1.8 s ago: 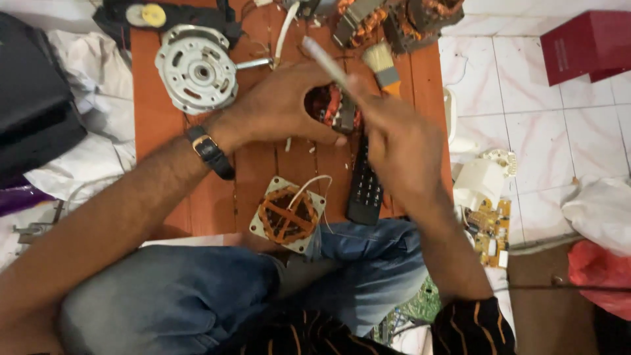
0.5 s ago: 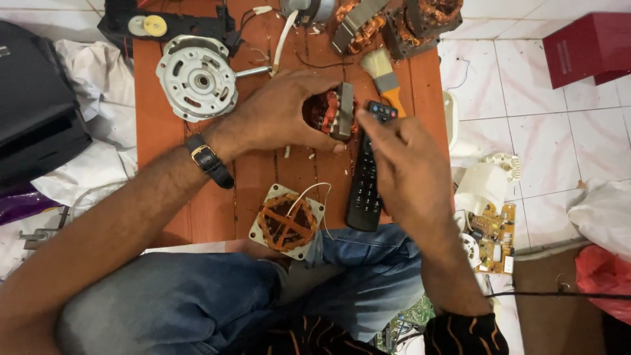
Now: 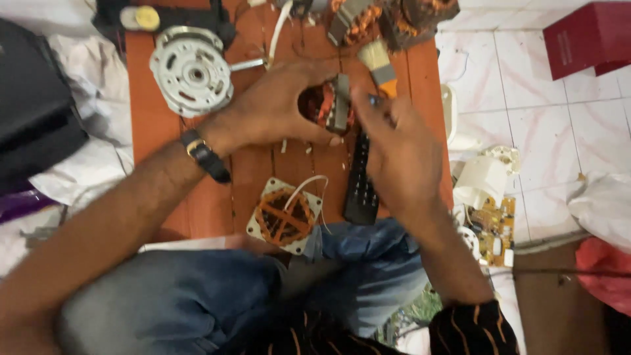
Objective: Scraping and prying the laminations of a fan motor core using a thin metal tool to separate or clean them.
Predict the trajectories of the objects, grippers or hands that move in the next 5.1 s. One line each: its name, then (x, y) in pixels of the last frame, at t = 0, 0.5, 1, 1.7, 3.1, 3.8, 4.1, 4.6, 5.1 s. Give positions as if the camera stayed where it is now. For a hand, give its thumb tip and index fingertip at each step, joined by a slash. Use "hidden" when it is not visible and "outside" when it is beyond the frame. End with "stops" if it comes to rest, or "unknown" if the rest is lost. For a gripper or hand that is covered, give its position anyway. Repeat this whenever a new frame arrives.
knife with purple handle: hidden (329, 106) (351, 78) (383, 35) (433, 21) (393, 22) (396, 30) (404, 34) (452, 25)
left hand: (329, 143)/(332, 72) (325, 144)/(338, 75) (329, 146)/(338, 81) (326, 145)/(332, 75) (328, 152)/(336, 85) (327, 151)/(334, 87) (328, 151)/(333, 85) stops
right hand: (378, 123)/(352, 92) (360, 136)/(339, 107) (359, 129)/(340, 103) (393, 65)/(387, 30) (418, 18)/(426, 42) (370, 43)/(392, 58) (366, 61)/(374, 62) (366, 74)/(372, 78) (372, 52)/(379, 79)

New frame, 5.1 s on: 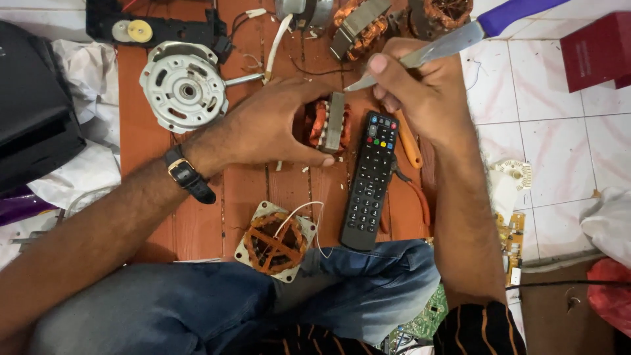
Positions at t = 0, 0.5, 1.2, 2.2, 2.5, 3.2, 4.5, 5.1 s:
knife with purple handle: (463, 36) (451, 38) (449, 36) (451, 38) (448, 36) (443, 33) (431, 43) (458, 107)
left hand: (322, 163)/(334, 91) (321, 164)/(345, 77) (321, 162)/(334, 86) (308, 156)/(334, 94) (307, 155)/(340, 79) (306, 155)/(340, 76) (308, 153)/(337, 93) (311, 154)/(324, 116)
right hand: (375, 62)/(383, 91) (362, 64)/(374, 98) (358, 68)/(376, 97) (359, 69)/(367, 92) (357, 66)/(363, 90) (349, 74)/(355, 93) (340, 93)/(346, 105) (343, 107)/(342, 106)

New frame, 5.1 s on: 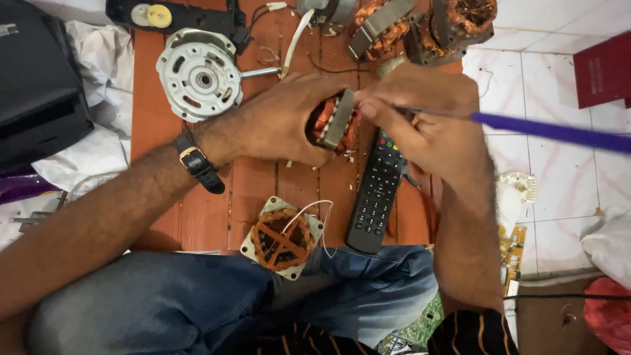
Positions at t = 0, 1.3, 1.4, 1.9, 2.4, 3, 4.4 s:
knife with purple handle: (478, 117) (418, 176) (420, 154) (495, 89) (475, 49) (467, 42) (456, 47)
left hand: (324, 154)/(340, 117) (324, 158)/(342, 111) (327, 154)/(345, 115) (319, 155)/(354, 85) (320, 155)/(355, 93) (321, 152)/(358, 96) (321, 152)/(355, 105)
right hand: (362, 110)/(360, 108) (348, 118)/(344, 114) (348, 107)/(344, 109) (392, 77)/(379, 77) (387, 68)/(370, 85) (379, 67)/(366, 86) (369, 74)/(359, 94)

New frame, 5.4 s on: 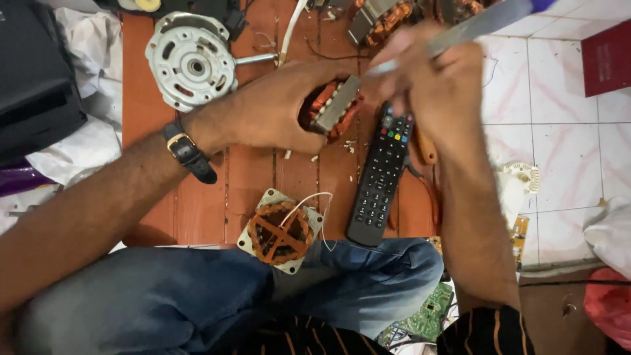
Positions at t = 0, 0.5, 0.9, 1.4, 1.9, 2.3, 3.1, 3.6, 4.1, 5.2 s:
knife with purple handle: (483, 24) (460, 24) (460, 23) (466, 29) (462, 28) (457, 27) (460, 26) (455, 28) (457, 25) (436, 32)
left hand: (319, 142)/(346, 92) (319, 140)/(356, 73) (316, 140)/(353, 80) (317, 141)/(353, 72) (319, 142)/(355, 74) (312, 140)/(353, 78) (316, 142)/(352, 79) (313, 145)/(354, 73) (315, 142)/(348, 80) (315, 144)/(359, 81)
right hand: (401, 46)/(390, 52) (390, 36)/(371, 65) (383, 41)/(368, 63) (397, 36)/(378, 59) (383, 43)/(371, 70) (359, 60)/(352, 82) (361, 65)/(356, 83) (356, 71)/(354, 86) (372, 60)/(365, 64) (350, 74)/(348, 96)

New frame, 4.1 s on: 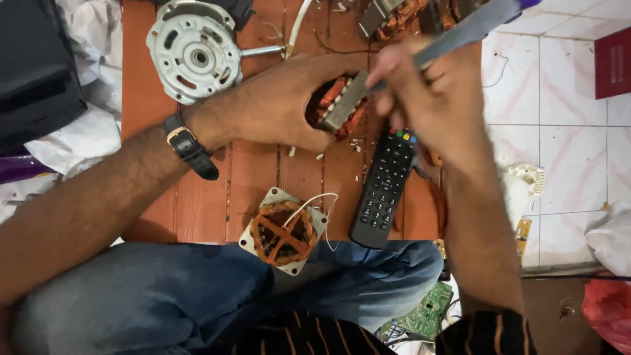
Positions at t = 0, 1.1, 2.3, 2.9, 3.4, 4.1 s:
knife with purple handle: (477, 26) (456, 32) (456, 35) (460, 29) stops
right hand: (387, 60)/(379, 63) (364, 73)/(360, 95) (359, 77)/(360, 98) (374, 57)/(371, 79) (378, 54)/(376, 78) (375, 60)/(369, 78)

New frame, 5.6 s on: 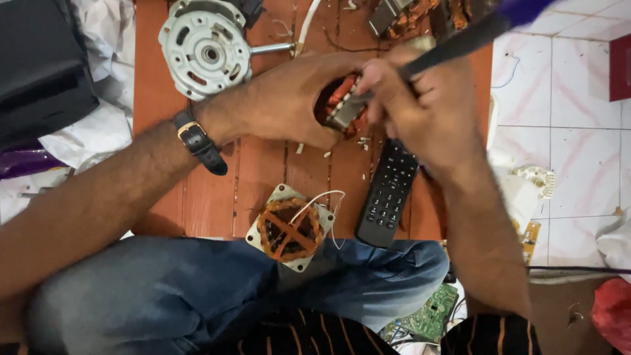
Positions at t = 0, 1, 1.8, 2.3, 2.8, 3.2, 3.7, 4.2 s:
fan motor stator core with reddish copper windings: (346, 105) (360, 102) (363, 103) (362, 103) (364, 103) (355, 110) (366, 88) (363, 92)
knife with purple handle: (477, 35) (532, 20) (527, 24) (524, 25) (524, 26) (521, 27) (528, 26) (526, 29)
left hand: (330, 141)/(371, 84) (339, 136)/(370, 82) (342, 138)/(383, 65) (341, 141)/(384, 65) (340, 141)/(382, 66) (369, 112)/(373, 92) (371, 126)/(375, 62) (352, 139)/(367, 66)
right hand: (366, 73)/(364, 92) (439, 16)/(407, 33) (426, 25)/(399, 48) (423, 28)/(397, 50) (421, 31)/(398, 51) (421, 27)/(399, 46) (429, 17)/(404, 34) (426, 21)/(401, 36)

